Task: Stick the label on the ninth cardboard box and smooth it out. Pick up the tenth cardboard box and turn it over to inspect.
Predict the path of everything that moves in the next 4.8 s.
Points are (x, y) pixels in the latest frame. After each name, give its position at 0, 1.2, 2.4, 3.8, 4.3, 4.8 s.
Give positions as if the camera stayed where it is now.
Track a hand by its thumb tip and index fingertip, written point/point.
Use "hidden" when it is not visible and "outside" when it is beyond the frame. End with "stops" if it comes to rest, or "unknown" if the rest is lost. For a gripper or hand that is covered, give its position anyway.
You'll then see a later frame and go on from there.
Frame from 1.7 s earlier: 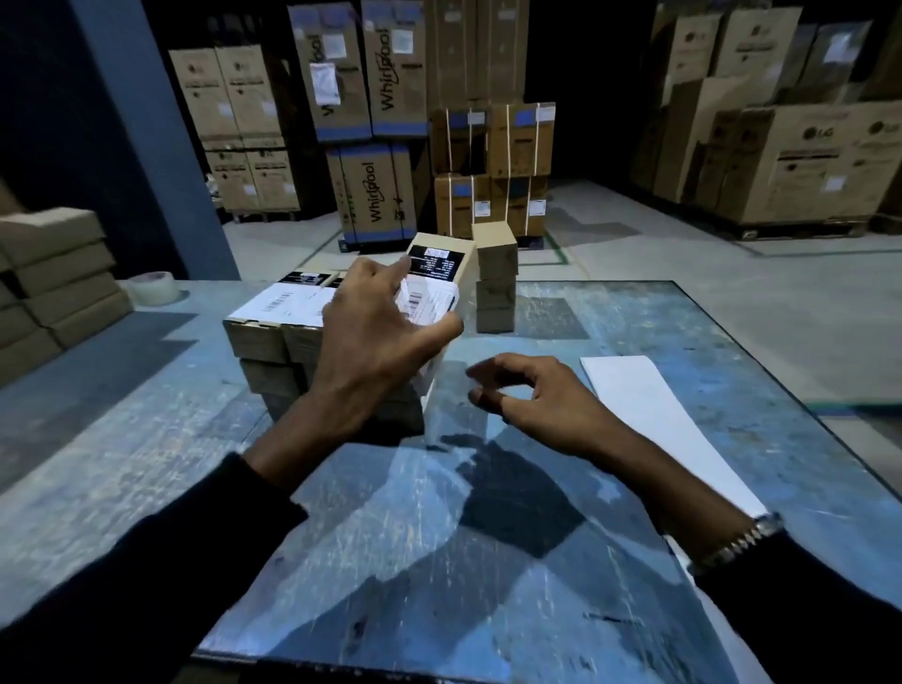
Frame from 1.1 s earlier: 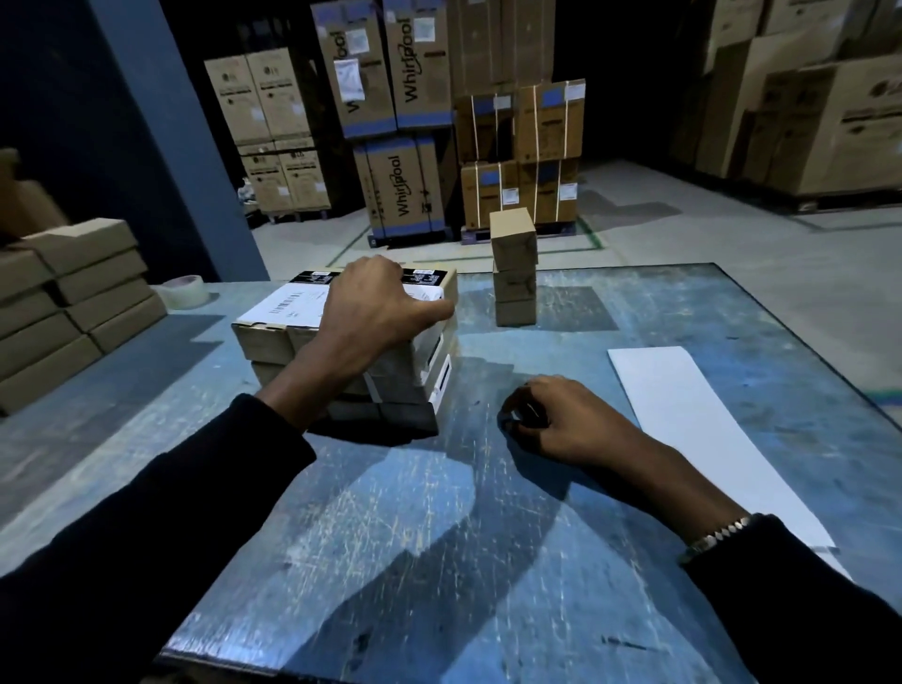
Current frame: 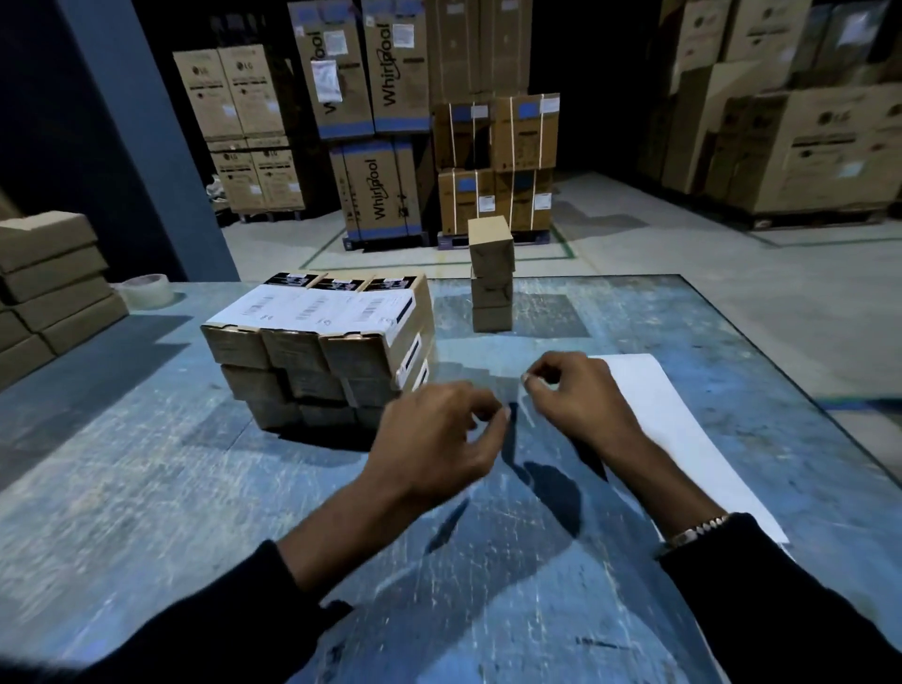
small cardboard box with black sticker: (490, 244) (484, 243) (535, 456) (519, 516) (520, 519) (508, 518)
long white label sheet strip: (679, 437) (679, 437) (679, 437) (679, 437) (679, 437) (723, 546)
left hand: (505, 411)/(496, 413) (493, 504)/(512, 486) (515, 512)/(478, 427) (527, 551)/(475, 471) (515, 544)/(499, 480) (627, 619)/(598, 564)
right hand: (527, 376)/(526, 381) (472, 244)/(494, 242) (608, 370)/(568, 471) (624, 557)/(556, 480) (612, 495)/(566, 439) (734, 563)/(696, 493)

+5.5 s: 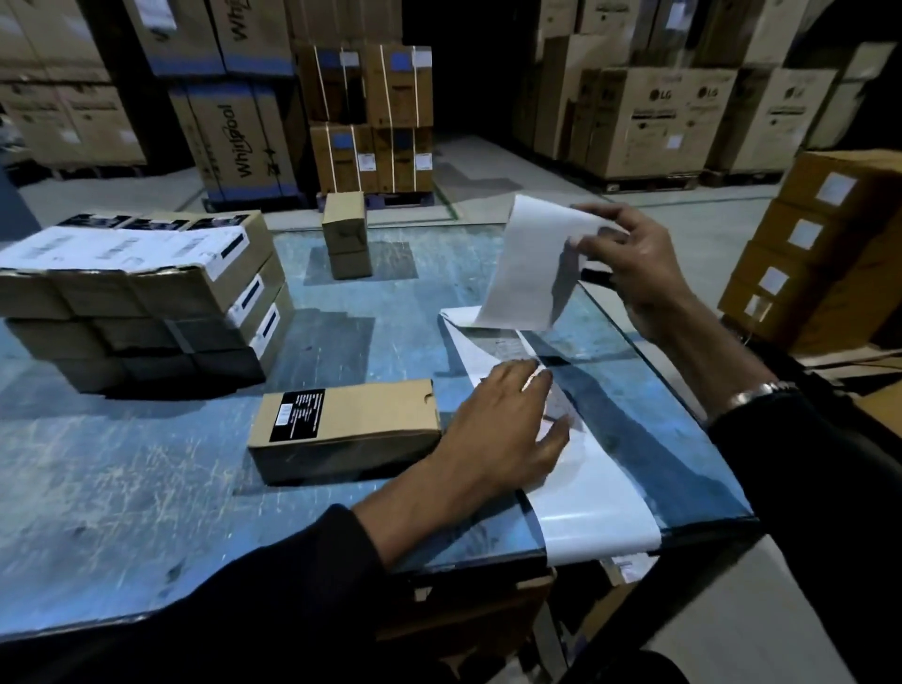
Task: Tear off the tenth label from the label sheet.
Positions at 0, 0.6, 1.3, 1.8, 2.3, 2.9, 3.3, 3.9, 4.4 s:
long white label sheet strip: (524, 360) (503, 355) (506, 359) (513, 411) (519, 422) (518, 423) (516, 414) stops
white barcode shipping label: (558, 416) (558, 416) (558, 416) (551, 502) (558, 523) (557, 518) (556, 504) (556, 506) (572, 476)
left hand: (560, 415)/(541, 378) (562, 402)/(556, 398) (542, 414)/(552, 407) (515, 584)/(515, 580) (525, 596)/(531, 576) (524, 598)/(543, 571) (523, 600)/(533, 572) (545, 567)/(537, 535) (543, 551)/(539, 552)
right hand: (575, 249)/(575, 220) (503, 233)/(512, 242) (542, 383)/(539, 379) (574, 496)/(552, 476) (584, 542)/(562, 534) (544, 567)/(538, 550) (572, 502)/(571, 507) (568, 492)/(571, 503) (595, 429)/(596, 438)

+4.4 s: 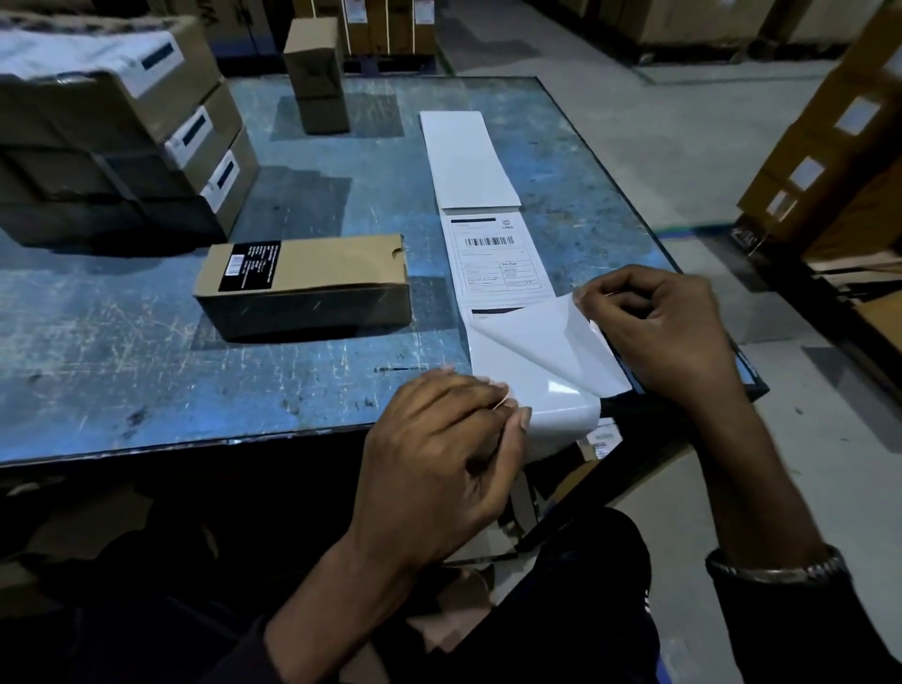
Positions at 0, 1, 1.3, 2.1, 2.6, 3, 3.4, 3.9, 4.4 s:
long white label sheet strip: (496, 268) (501, 241) (515, 241) (519, 254) (521, 256) (503, 254) stops
white barcode shipping label: (552, 343) (586, 302) (592, 298) (663, 254) (668, 160) (579, 178) (424, 246) (346, 250) (330, 249)
left hand: (513, 408)/(509, 411) (526, 339)/(526, 252) (545, 332)/(481, 214) (541, 337)/(493, 227) (532, 338)/(495, 230) (450, 174)/(464, 204) (356, 201)/(345, 212) (268, 185)/(235, 160) (282, 187)/(262, 157)
right hand: (583, 297)/(583, 306) (638, 254)/(634, 267) (655, 250)/(652, 259) (777, 204)/(775, 201) (776, 110)/(759, 122) (642, 134)/(641, 149) (427, 248)/(421, 227) (357, 273)/(423, 231) (387, 305)/(421, 292)

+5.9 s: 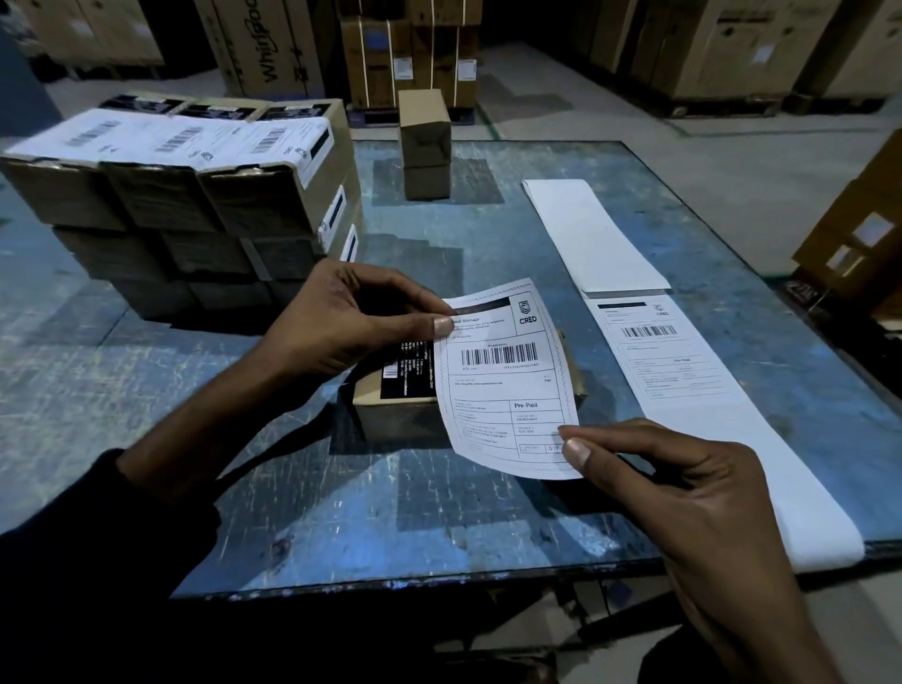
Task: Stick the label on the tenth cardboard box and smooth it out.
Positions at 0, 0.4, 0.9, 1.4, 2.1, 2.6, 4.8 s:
white barcode shipping label: (506, 381) (508, 381) (506, 385) (505, 388) (509, 386) (509, 350) (513, 385)
left hand: (440, 331)/(440, 315) (441, 334)/(440, 316) (441, 334)/(438, 317) (438, 335)/(438, 321) (446, 334)/(442, 294) (435, 322)/(438, 269) (451, 347)/(459, 344)
right hand: (582, 456)/(575, 434) (588, 456)/(579, 431) (581, 453)/(574, 430) (574, 451)/(572, 431) (608, 444)/(607, 428) (406, 384)/(428, 310) (588, 390)/(539, 337)

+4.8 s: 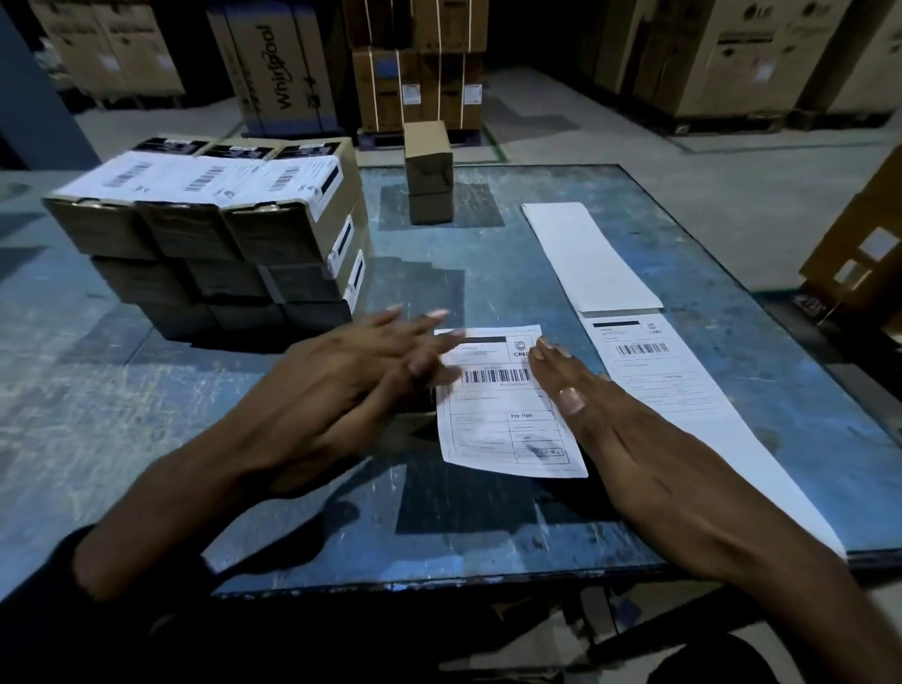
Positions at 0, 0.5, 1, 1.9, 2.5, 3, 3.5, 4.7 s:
small cardboard box with black sticker: (458, 398) (458, 398) (460, 399) (454, 401) (455, 402) (459, 400) (461, 396) (447, 315)
white barcode shipping label: (506, 401) (505, 401) (504, 402) (489, 396) (484, 391) (500, 398) (503, 395) (493, 311)

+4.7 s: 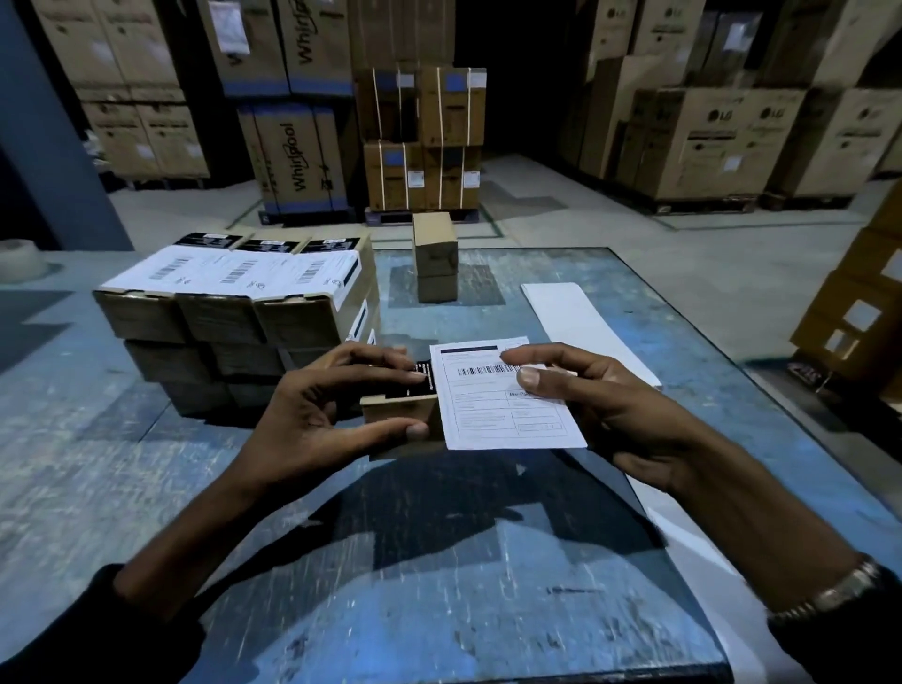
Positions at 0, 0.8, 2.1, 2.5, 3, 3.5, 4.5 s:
small cardboard box with black sticker: (458, 399) (481, 386) (481, 394) (479, 388) (467, 376) (480, 367) (486, 358)
white barcode shipping label: (500, 395) (511, 394) (508, 395) (506, 387) (499, 378) (508, 369) (522, 356)
left hand: (418, 427)/(416, 380) (481, 372)/(452, 352) (474, 376)/(451, 354) (475, 359)/(451, 358) (494, 347)/(413, 320) (461, 331)/(415, 317) (465, 335)/(434, 342)
right hand: (525, 386)/(504, 369) (535, 386)/(514, 358) (547, 373)/(521, 357) (526, 355)/(517, 359) (525, 343)/(511, 351) (553, 335)/(524, 359) (593, 316)/(537, 343)

